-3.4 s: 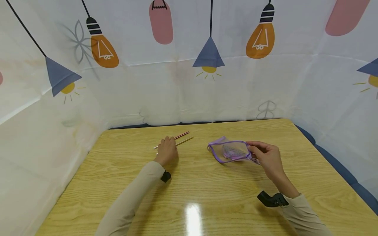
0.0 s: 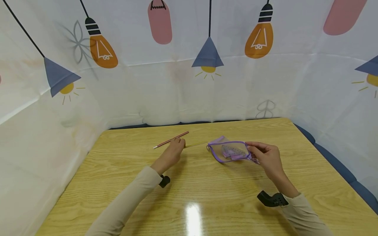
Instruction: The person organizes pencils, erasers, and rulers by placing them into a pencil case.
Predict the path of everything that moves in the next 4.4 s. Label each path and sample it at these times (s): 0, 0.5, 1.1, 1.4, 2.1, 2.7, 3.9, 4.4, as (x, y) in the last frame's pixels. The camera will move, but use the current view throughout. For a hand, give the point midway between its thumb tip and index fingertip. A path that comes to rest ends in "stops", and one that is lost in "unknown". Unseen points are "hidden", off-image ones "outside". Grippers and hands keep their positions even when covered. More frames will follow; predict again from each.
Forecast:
yellow pencil: (188, 146) (196, 146) (205, 149) (209, 151) (219, 158) (225, 166) (229, 163) (232, 161)
left hand: (182, 150) (189, 150) (201, 152) (205, 153) (213, 159) (221, 165) (224, 162) (227, 160)

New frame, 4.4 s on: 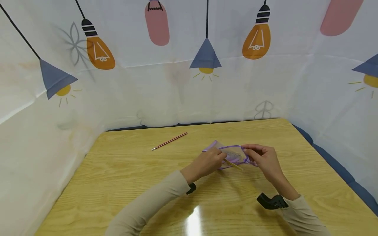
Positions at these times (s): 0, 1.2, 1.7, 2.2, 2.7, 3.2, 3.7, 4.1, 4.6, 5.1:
yellow pencil: (230, 163) (232, 158) (231, 159) (233, 159) (233, 160) (233, 158) (234, 156) (232, 155) (228, 154) (225, 153)
left hand: (225, 161) (226, 158) (225, 157) (226, 157) (228, 157) (228, 158) (229, 158) (227, 158) (222, 156) (215, 156)

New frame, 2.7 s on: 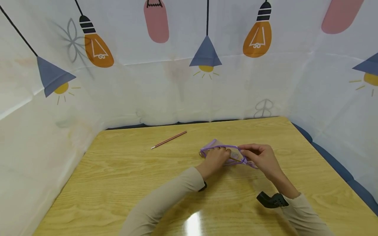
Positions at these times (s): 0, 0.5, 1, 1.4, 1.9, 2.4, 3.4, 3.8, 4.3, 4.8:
yellow pencil: (233, 159) (233, 157) (234, 155) (232, 154) (228, 153) (225, 152) stops
left hand: (228, 156) (228, 156) (229, 157) (227, 156) (222, 155) (215, 155) (200, 151) (193, 147) (181, 145) (175, 142)

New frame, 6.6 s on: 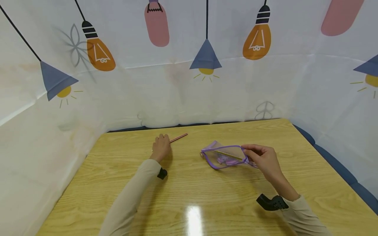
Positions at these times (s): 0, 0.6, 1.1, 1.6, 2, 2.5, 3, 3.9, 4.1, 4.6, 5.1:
red striped pencil: (171, 141) (171, 141) (171, 142) (171, 143) (171, 143) (172, 143) (175, 144) (176, 145) (177, 145) (178, 148) (182, 149)
left hand: (167, 144) (167, 145) (166, 145) (166, 147) (166, 146) (168, 146) (170, 147) (171, 149) (171, 149) (173, 153) (177, 153)

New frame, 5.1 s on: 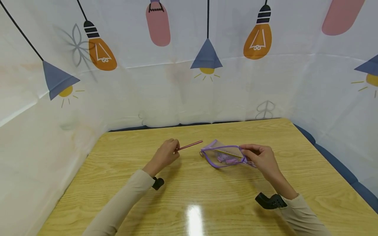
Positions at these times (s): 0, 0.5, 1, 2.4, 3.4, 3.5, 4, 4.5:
red striped pencil: (183, 147) (192, 151) (199, 152) (210, 160) (220, 164) (221, 163) (226, 162) (228, 161)
left hand: (178, 152) (186, 154) (193, 156) (209, 162) (219, 165) (220, 163) (223, 161) (225, 159)

